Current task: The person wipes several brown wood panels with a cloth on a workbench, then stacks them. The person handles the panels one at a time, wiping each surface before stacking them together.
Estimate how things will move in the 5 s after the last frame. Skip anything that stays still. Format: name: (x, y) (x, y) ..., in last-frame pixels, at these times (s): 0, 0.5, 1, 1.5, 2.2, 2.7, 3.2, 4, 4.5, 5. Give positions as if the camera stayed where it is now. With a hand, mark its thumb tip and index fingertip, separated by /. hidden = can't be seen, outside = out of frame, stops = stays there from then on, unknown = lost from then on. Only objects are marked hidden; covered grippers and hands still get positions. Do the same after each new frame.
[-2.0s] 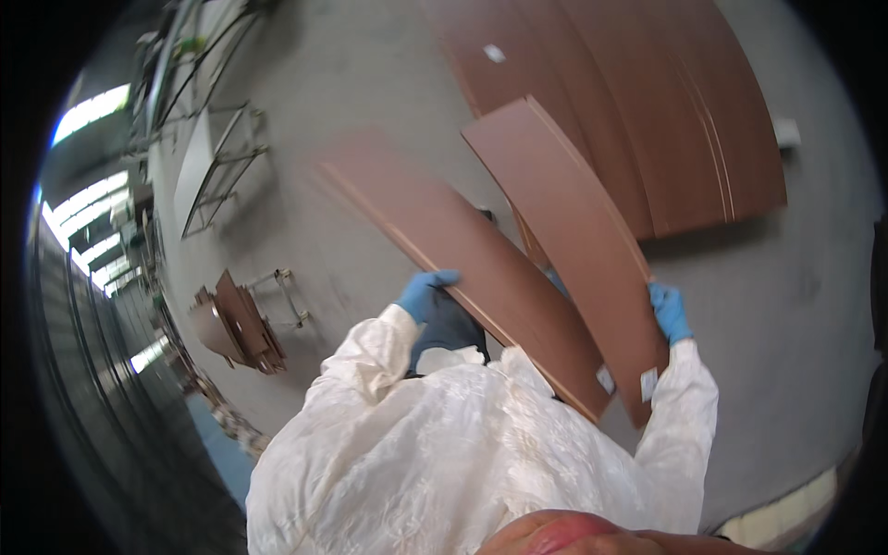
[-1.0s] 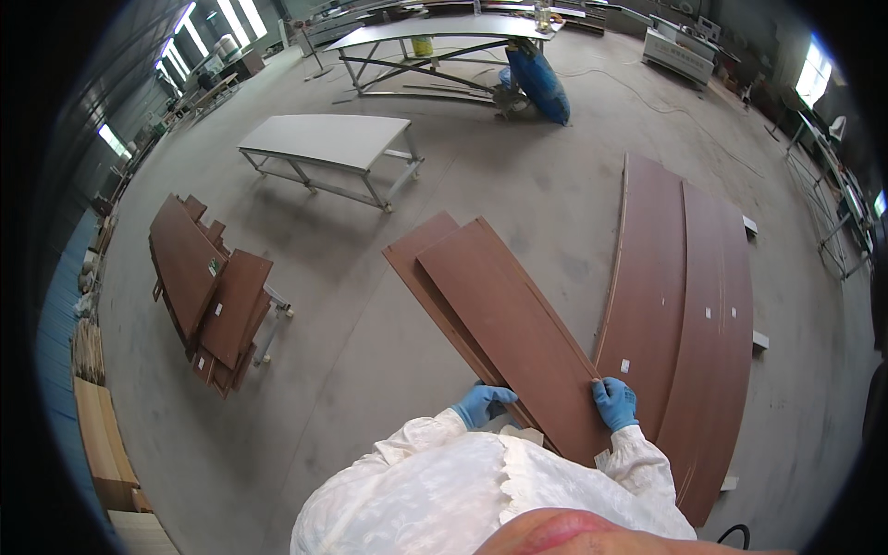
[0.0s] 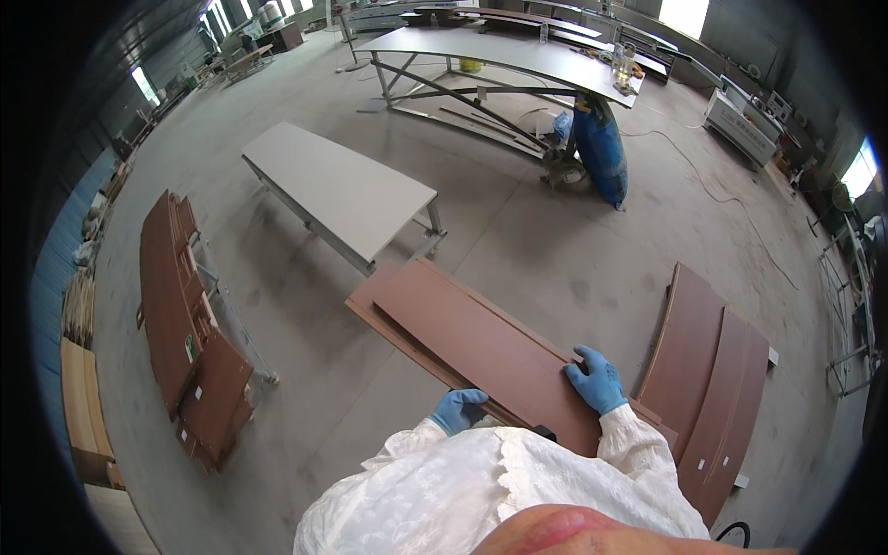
long brown wood panel: (444, 364) (466, 214) (464, 148) (495, 89) (473, 58) (467, 53) (466, 50) (474, 44) (484, 35) (494, 36)
long brown wood panel: (493, 354) (507, 200) (499, 134) (501, 88) (464, 59) (461, 53) (461, 50) (470, 44) (481, 37) (488, 37)
left hand: (479, 395)/(486, 390) (502, 230)/(506, 225) (496, 147)/(500, 145) (492, 81)/(497, 89) (449, 53)/(449, 55) (448, 47)/(447, 49) (458, 47)/(458, 49) (467, 41)/(470, 43) (475, 37)/(476, 38) (477, 35)/(480, 38)
right hand: (569, 367)/(579, 349) (575, 213)/(589, 197) (542, 129)/(549, 142) (527, 78)/(537, 87) (522, 24)/(520, 25) (498, 42)/(501, 42) (489, 38)/(495, 35) (477, 30)/(481, 26) (484, 34)/(487, 29) (487, 34)/(490, 29)

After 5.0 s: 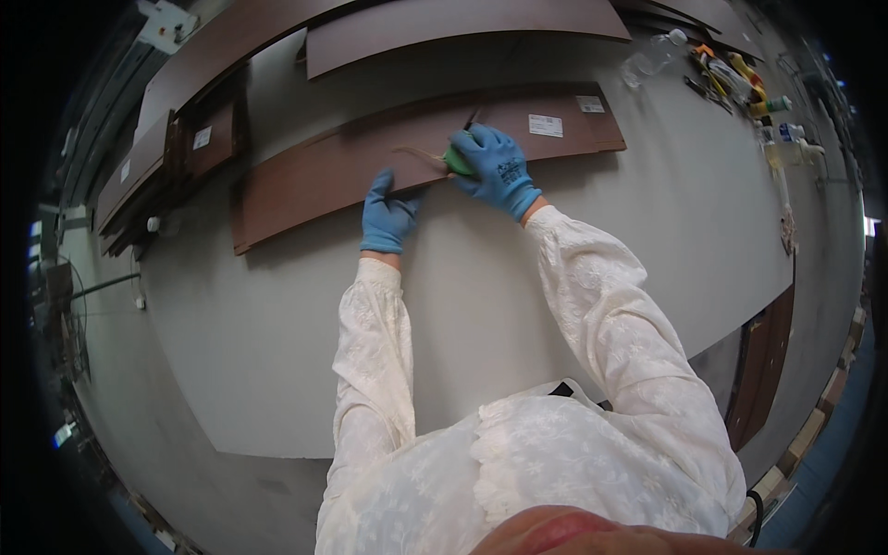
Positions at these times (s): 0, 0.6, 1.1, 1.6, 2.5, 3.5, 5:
long brown wood panel: (423, 111) (431, 105) (425, 97) (426, 91) (422, 85) stops
long brown wood panel: (423, 146) (433, 121) (433, 103) (432, 92) (431, 78) stops
green tape measure: (461, 160) (500, 119) (504, 98) (465, 83) stops
narrow brown wood panel: (132, 169) (132, 169) (132, 169) (132, 169) (132, 169) (137, 165) (225, 312)
left hand: (388, 173)/(392, 164) (427, 132)/(436, 127) (432, 116)/(441, 119) (423, 109)/(439, 116) (369, 274)/(343, 264) (171, 135)/(205, 124) (275, 314)/(285, 304)
right hand: (457, 172)/(456, 142) (498, 131)/(496, 94) (499, 109)/(497, 75) (444, 95)/(472, 63) (448, 181)/(462, 151) (397, 257)/(411, 238) (398, 260)/(410, 240)

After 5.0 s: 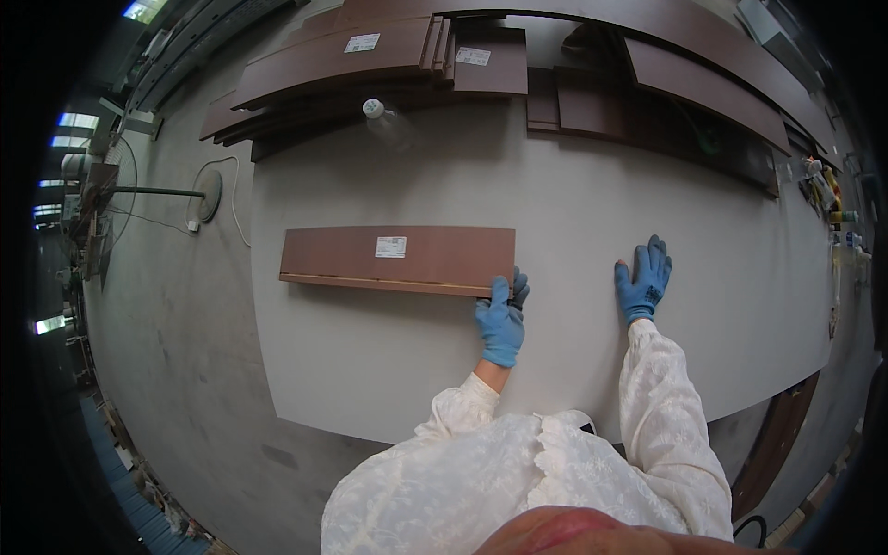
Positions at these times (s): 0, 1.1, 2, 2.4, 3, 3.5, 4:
bundle of short brown wood panels: (347, 62) (343, 61) (350, 66) (361, 68) (391, 61) (358, 194) (386, 264)
left hand: (498, 279)/(505, 271) (395, 45)/(432, 58) (406, 60)/(421, 64) (428, 67)/(431, 66) (443, 77)/(446, 69) (410, 253)/(416, 223) (455, 304)/(458, 294)

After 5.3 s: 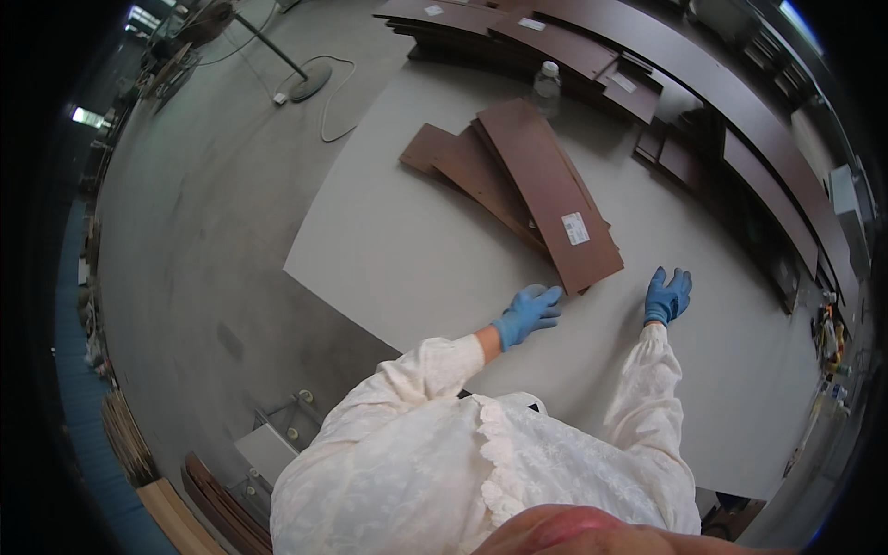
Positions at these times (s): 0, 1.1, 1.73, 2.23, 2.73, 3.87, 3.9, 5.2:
short brown wood panel with label: (438, 14) (438, 14) (438, 14) (438, 14) (438, 14) outside outside (487, 157)
left hand: (558, 289)/(553, 292) (236, 261)/(247, 259) (231, 232)/(236, 238) (309, 65)/(313, 69) (392, 13)/(399, 21) outside/(385, 4) outside/(384, 3) (422, 23)/(446, 12)
right hand: (661, 271)/(677, 271) (372, 250)/(381, 232) (400, 249)/(418, 246) (367, 166)/(385, 185) (397, 104)/(410, 115) (423, 46)/(434, 66) (417, 47)/(428, 66) (495, 210)/(490, 222)

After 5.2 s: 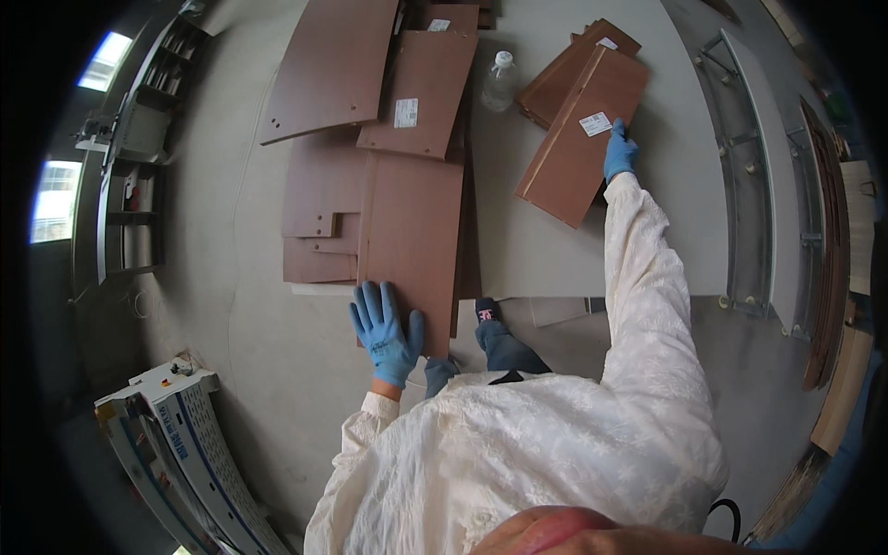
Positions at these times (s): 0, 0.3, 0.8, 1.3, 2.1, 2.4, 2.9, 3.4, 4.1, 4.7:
narrow brown wood panel: (607, 154) (607, 154) (607, 154) (607, 154) (586, 136) (590, 118) (592, 81) (582, 61) outside outside
bundle of short brown wood panels: (562, 76) (562, 76) (562, 76) (562, 76) (577, 71) (572, 55) (571, 24) (559, 9) outside outside
short brown wood panel with label: (583, 136) (582, 107) (589, 101) (589, 101) (581, 92) (590, 76) (593, 40) (582, 19) outside outside
left hand: (414, 314)/(383, 284) (411, 317)/(382, 286) (411, 309)/(382, 282) (475, 306)/(460, 278) (582, 196)/(541, 184) (595, 178)/(565, 164) (598, 144)/(580, 126) (594, 125)/(579, 111) (566, 8)/outside outside
right hand: (618, 117)/(611, 132) (607, 95)/(604, 107) (611, 184)/(621, 176) (608, 362)/(610, 356) (710, 370)/(707, 371) (734, 303)/(730, 304) (737, 232)/(733, 232) (715, 104)/(714, 107) (687, 56)/(686, 61) outside

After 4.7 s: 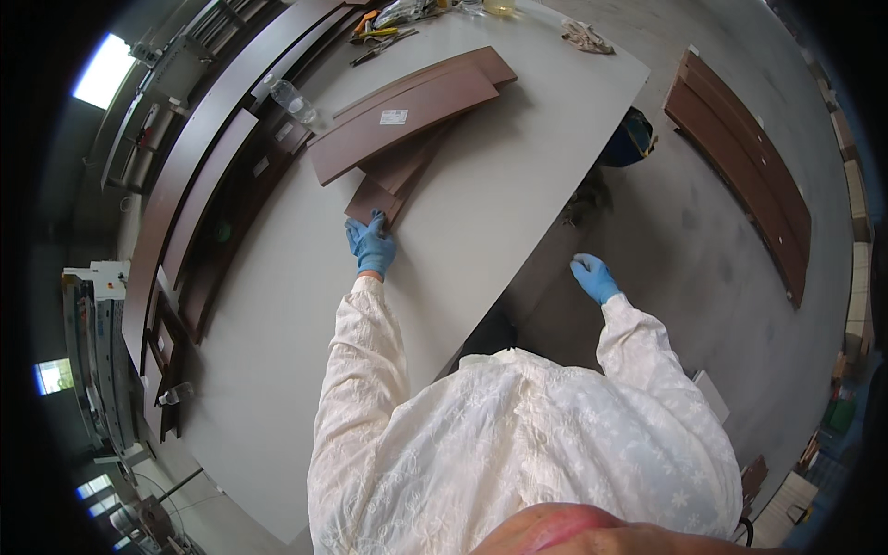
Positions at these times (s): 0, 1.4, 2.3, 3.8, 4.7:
bundle of short brown wood panels: (409, 100) (427, 103) stops
short brown wood panel with label: (401, 122) (562, 103) (568, 97) (567, 98) (590, 103)
beige wiping cloth: (587, 37) (587, 37) (536, 141) (519, 133) (624, 137)
left hand: (386, 230)/(382, 210) (515, 193)/(501, 192) (511, 201)/(504, 201) (484, 186)/(507, 189) (570, 121)/(572, 97)
right hand: (573, 263)/(576, 257) (593, 89)/(595, 91) (538, 157)/(522, 145) (523, 158)/(505, 142) (622, 110)/(610, 112)

